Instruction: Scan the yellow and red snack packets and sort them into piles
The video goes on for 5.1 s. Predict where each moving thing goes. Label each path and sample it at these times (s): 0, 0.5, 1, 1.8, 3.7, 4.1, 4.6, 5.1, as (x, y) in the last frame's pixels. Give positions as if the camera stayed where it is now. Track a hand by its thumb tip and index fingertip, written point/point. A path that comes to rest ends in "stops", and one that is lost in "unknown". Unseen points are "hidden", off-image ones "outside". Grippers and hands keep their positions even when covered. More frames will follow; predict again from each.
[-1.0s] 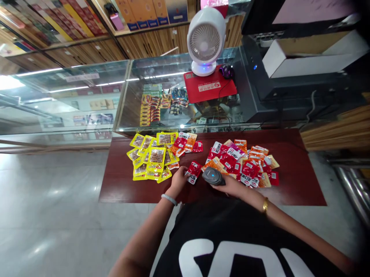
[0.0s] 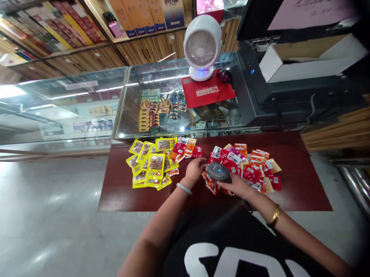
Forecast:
gray barcode scanner: (218, 172) (215, 173) (210, 176) (214, 177) (219, 178) (208, 179) (208, 181) (211, 176)
red snack packet with white label: (182, 145) (184, 148) (194, 160) hidden hidden hidden hidden hidden
red snack packet: (198, 152) (198, 152) (198, 152) (198, 152) (208, 171) hidden hidden hidden
orange snack packet: hidden hidden hidden hidden (178, 157) (178, 157) (179, 157) (188, 173)
left hand: (205, 166)/(206, 161) (182, 151)/(177, 150) (192, 161)/(184, 164) (189, 151)/(185, 150) (209, 174)/(207, 168) (200, 177)/(201, 173) (180, 159)/(183, 159) (187, 180)/(186, 179)
right hand: (216, 183)/(213, 175) (214, 183)/(212, 177) (210, 188)/(207, 180) (213, 187)/(210, 178) (217, 189)/(215, 179) (206, 191)/(205, 180) (208, 193)/(206, 182) (212, 187)/(208, 178)

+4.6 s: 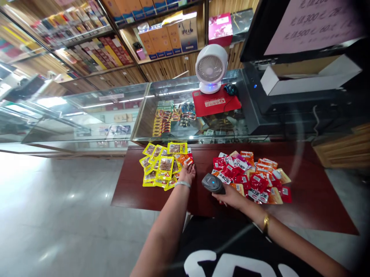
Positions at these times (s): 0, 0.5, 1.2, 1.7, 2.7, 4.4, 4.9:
gray barcode scanner: (213, 184) (216, 179) (216, 179) (220, 180) (209, 184) (215, 184) (210, 179)
orange snack packet: (186, 161) (194, 176) (201, 179) hidden hidden hidden hidden
yellow snack packet: (177, 148) (177, 148) (177, 148) (177, 148) (177, 148) (182, 150) (195, 173)
left hand: (188, 162)/(190, 163) (192, 181)/(192, 182) (196, 185)/(197, 182) (197, 165)/(194, 161) (196, 173)/(193, 168) (189, 158)/(189, 155) (200, 182)/(199, 180)
right hand: (212, 195)/(210, 185) (216, 190)/(213, 181) (214, 189)/(213, 183) (218, 189)/(216, 181) (208, 195)/(208, 185) (212, 193)/(213, 185) (208, 188)/(208, 182)

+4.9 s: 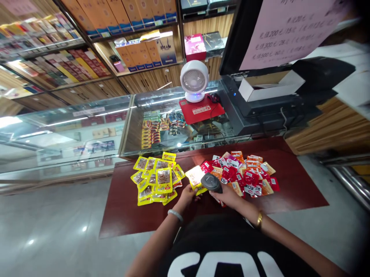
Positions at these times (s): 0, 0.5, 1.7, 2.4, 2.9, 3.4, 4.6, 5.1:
gray barcode scanner: (211, 183) (209, 185) (203, 191) (202, 193) (200, 195) (199, 193) (201, 193) (200, 186)
yellow snack packet: (197, 179) (203, 162) stops
yellow snack packet: (164, 179) (164, 179) (186, 191) (209, 176) stops
yellow snack packet: hidden hidden (172, 179) (177, 180) (183, 179) (201, 173) stops
yellow snack packet: (162, 165) (162, 165) (162, 165) (162, 165) (162, 165) (160, 168) (163, 165) (180, 179)
yellow snack packet: (169, 157) (169, 157) (169, 157) (169, 157) (169, 157) (169, 157) (169, 157) (184, 173)
left hand: (200, 188)/(198, 187) (189, 181)/(188, 178) (182, 189)/(182, 186) (178, 181)/(174, 177) (184, 181)/(184, 178) (171, 169)/(172, 170) (169, 163)/(171, 166) (186, 189)/(184, 188)
right hand: (210, 192)/(209, 187) (209, 196)/(206, 186) (203, 202)/(200, 190) (202, 206)/(200, 194) (201, 207)/(199, 195) (200, 205)/(197, 194) (200, 204)/(199, 193) (199, 197)/(197, 187)

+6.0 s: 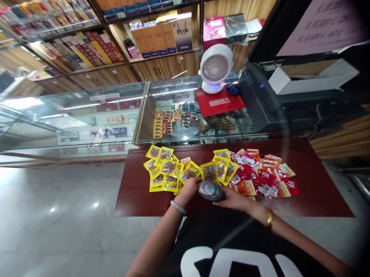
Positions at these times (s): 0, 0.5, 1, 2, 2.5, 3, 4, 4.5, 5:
gray barcode scanner: (211, 191) (215, 187) (219, 184) (217, 185) (216, 185) (217, 183) (216, 192) (218, 190) (219, 188)
yellow snack packet: (209, 172) (201, 166) stops
yellow snack packet: (190, 172) (191, 173) (203, 170) (223, 164) stops
orange snack packet: (185, 162) (185, 162) (185, 162) (185, 162) (190, 168) (206, 170) (256, 155) stops
yellow snack packet: hidden hidden hidden hidden (189, 182) (189, 182) (189, 182) (190, 173) (201, 172)
left hand: (201, 183)/(200, 180) (189, 175)/(184, 173) unknown
right hand: (213, 204)/(208, 192) (215, 199)/(211, 187) (218, 195)/(215, 184) (217, 196)/(214, 186) (216, 197)/(213, 187) (217, 196)/(213, 184) (218, 206)/(212, 194) (219, 203)/(214, 190) (220, 201)/(216, 190)

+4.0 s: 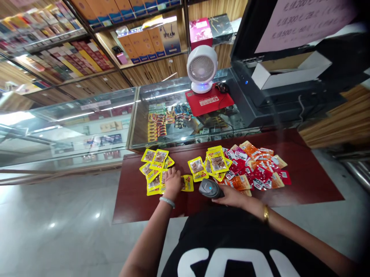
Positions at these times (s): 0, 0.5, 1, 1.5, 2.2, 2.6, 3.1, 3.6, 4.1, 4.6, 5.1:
gray barcode scanner: (210, 189) (212, 187) (213, 185) (202, 185) (189, 179) (188, 181) (188, 180) (188, 178) (187, 173) (190, 170) (188, 174)
yellow snack packet: (186, 183) (185, 173) (195, 171) (205, 169) (205, 169) (205, 169) hidden hidden hidden hidden hidden
yellow snack packet: (165, 177) (165, 177) (165, 177) (167, 179) (171, 178) (194, 171) hidden hidden hidden hidden hidden
yellow snack packet: hidden hidden hidden (176, 188) (176, 188) (170, 180) (175, 184) (181, 174) hidden hidden hidden
yellow snack packet: (160, 158) (160, 158) (160, 158) (160, 158) (160, 158) (160, 158) (160, 158) (160, 158) (160, 159) (174, 170) hidden
right hand: (212, 202)/(208, 191) (213, 199)/(208, 187) (214, 197)/(210, 187) (204, 198)/(200, 186) (189, 189)/(187, 181) (187, 191)/(186, 181) (187, 191)/(186, 182) (187, 188)/(186, 178) (186, 182)/(187, 175) (188, 179)/(189, 173) (187, 183)/(187, 177)

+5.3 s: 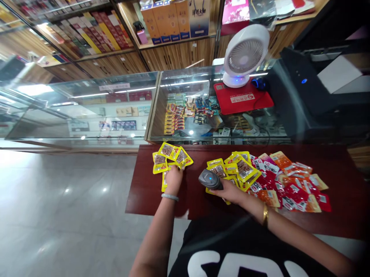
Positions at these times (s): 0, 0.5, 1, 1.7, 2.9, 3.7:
gray barcode scanner: (210, 181) (210, 181) (214, 177) (212, 184) (212, 190) (212, 190)
yellow snack packet: (173, 167) (232, 208) stops
yellow snack packet: (183, 158) (183, 156) (193, 166) (226, 174) (226, 174) hidden
yellow snack packet: (166, 178) (166, 178) (166, 178) (166, 178) (193, 171) (232, 174)
yellow snack packet: hidden (170, 166) (170, 166) (170, 166) (170, 166) (174, 182)
left hand: (183, 169)/(179, 169) (179, 164)/(182, 162) (195, 179)/(193, 178) (192, 179)/(189, 177) (188, 176)/(187, 180) (174, 181)/(166, 181)
right hand: (210, 192)/(208, 181) (210, 194)/(206, 181) (213, 188)/(211, 179) (212, 196)/(210, 185) (213, 204)/(208, 190) (214, 203)/(209, 190)

